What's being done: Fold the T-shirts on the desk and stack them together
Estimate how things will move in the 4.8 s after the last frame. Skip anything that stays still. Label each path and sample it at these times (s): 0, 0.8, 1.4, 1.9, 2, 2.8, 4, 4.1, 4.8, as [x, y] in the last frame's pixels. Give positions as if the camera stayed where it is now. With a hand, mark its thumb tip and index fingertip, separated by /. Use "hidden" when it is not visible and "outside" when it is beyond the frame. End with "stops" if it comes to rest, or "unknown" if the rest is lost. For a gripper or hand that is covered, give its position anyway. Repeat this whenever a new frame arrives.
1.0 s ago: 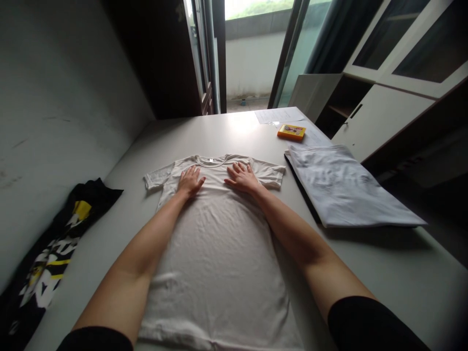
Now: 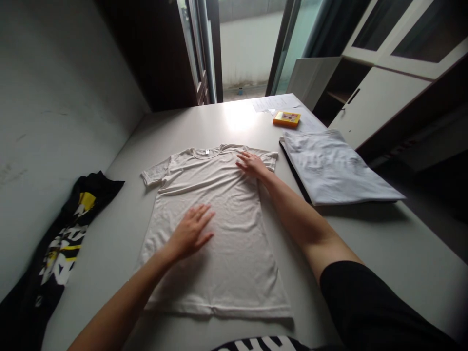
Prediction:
white T-shirt: [214, 224] [214, 224] [209, 225] [208, 224] [209, 223] [186, 226] [185, 225] [187, 225] [190, 216]
left hand: [212, 232]/[215, 213] [283, 345]/[298, 305] [294, 309]/[293, 303] [281, 306]/[283, 304] [280, 305]/[284, 304] [211, 301]/[218, 300] [229, 278]/[229, 273] [233, 280]/[236, 270] [235, 275]/[236, 240]
right hand: [237, 165]/[237, 157] [255, 158]/[260, 150] [266, 154]/[269, 153] unknown

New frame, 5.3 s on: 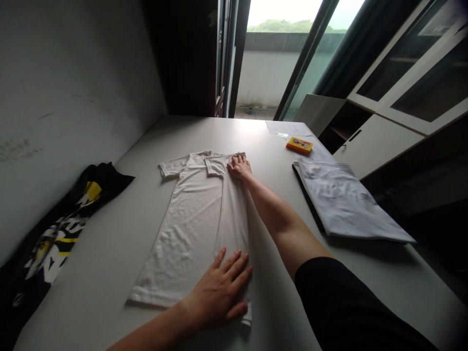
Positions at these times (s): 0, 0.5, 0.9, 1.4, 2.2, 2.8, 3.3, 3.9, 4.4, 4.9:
white T-shirt: [205, 226] [209, 230] [217, 229] [218, 228] [215, 233] [235, 237] [243, 235] [241, 234] stops
left hand: [250, 310]/[254, 268] [267, 319]/[265, 277] [235, 298]/[241, 263] [243, 313]/[249, 273] [171, 279]/[167, 265] [209, 283]/[212, 270] [245, 320]/[261, 316] [250, 303]/[260, 273] [252, 316]/[262, 280] [253, 323]/[264, 286]
right hand: [228, 164]/[234, 157] [224, 167]/[231, 160] [234, 168]/[239, 161] [224, 165]/[226, 160] [178, 168]/[179, 166] [236, 143]/[235, 148] [268, 161]/[268, 167] [256, 162]/[255, 161] [231, 156]/[230, 156] [227, 156]/[229, 156]

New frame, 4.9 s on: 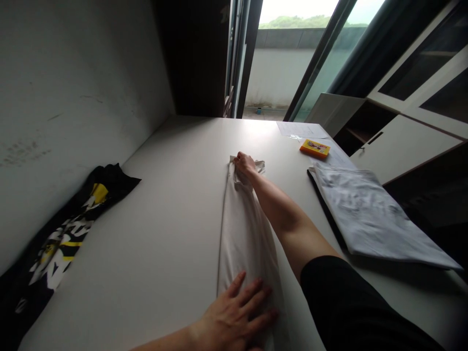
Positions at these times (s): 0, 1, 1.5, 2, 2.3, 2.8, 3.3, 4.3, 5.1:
left hand: outside/[279, 313] [270, 349]/[276, 297] [267, 349]/[274, 292] unknown
right hand: [236, 159]/[238, 160] [227, 172]/[230, 161] [226, 181]/[230, 167] [249, 174]/[252, 164] [252, 179]/[256, 168] [254, 216]/[252, 197] [256, 248]/[248, 224] [248, 340]/[230, 300] [264, 245]/[254, 241]

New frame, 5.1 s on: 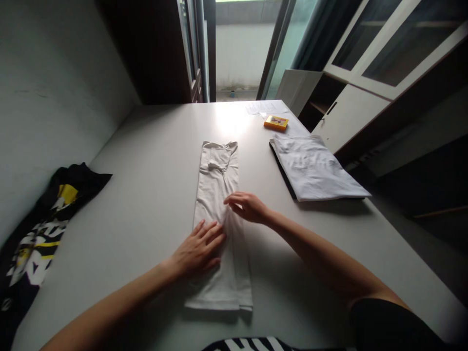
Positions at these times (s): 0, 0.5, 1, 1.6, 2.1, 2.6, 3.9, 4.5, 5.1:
left hand: [221, 259]/[229, 237] [245, 308]/[259, 272] [242, 285]/[257, 271] [232, 269]/[240, 238] [238, 296]/[251, 259] [226, 226]/[232, 210] [189, 287]/[208, 269] [196, 285]/[203, 280] [204, 281]/[212, 267]
right hand: [230, 206]/[223, 206] [229, 158]/[229, 150] [213, 154]/[212, 147] [225, 147]/[227, 142] [231, 147]/[233, 145] [233, 149]/[235, 144] [260, 298]/[241, 286] [243, 288]/[225, 280] [248, 248]/[243, 263]

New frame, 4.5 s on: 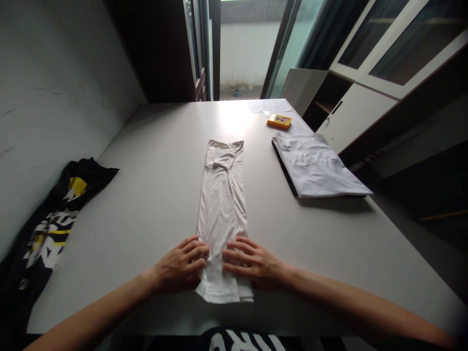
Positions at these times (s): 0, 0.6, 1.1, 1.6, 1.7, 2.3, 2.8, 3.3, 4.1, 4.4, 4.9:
white T-shirt: [223, 214] [224, 211] [223, 202] [225, 197] [225, 197] [225, 249] [224, 225] [224, 217] [223, 209] stops
left hand: [197, 273]/[204, 268] [205, 268]/[213, 255] [208, 241]/[218, 229] [213, 218]/[212, 230] [213, 218]/[209, 231] [205, 234]/[217, 234] [219, 179]/[216, 185] [214, 174]/[211, 181] [219, 185]/[216, 171] [222, 204]/[220, 185] [230, 266]/[244, 239]
right hand: [241, 276]/[224, 268] [248, 238]/[243, 253] [246, 219]/[243, 238] [244, 213]/[240, 226] [244, 217]/[243, 230] [247, 237]/[237, 237] [235, 185]/[237, 190] [236, 178]/[239, 183] [228, 185]/[229, 172] [229, 191]/[230, 175] [233, 190]/[231, 178]

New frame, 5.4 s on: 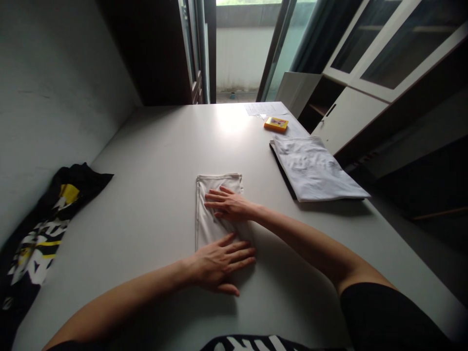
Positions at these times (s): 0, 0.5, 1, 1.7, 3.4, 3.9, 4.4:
right hand: [216, 213]/[206, 203] [204, 222]/[190, 205] [204, 182]/[200, 170] [229, 181]/[230, 170] [225, 194]/[220, 188] [225, 195]/[218, 196] [222, 193]/[223, 198]

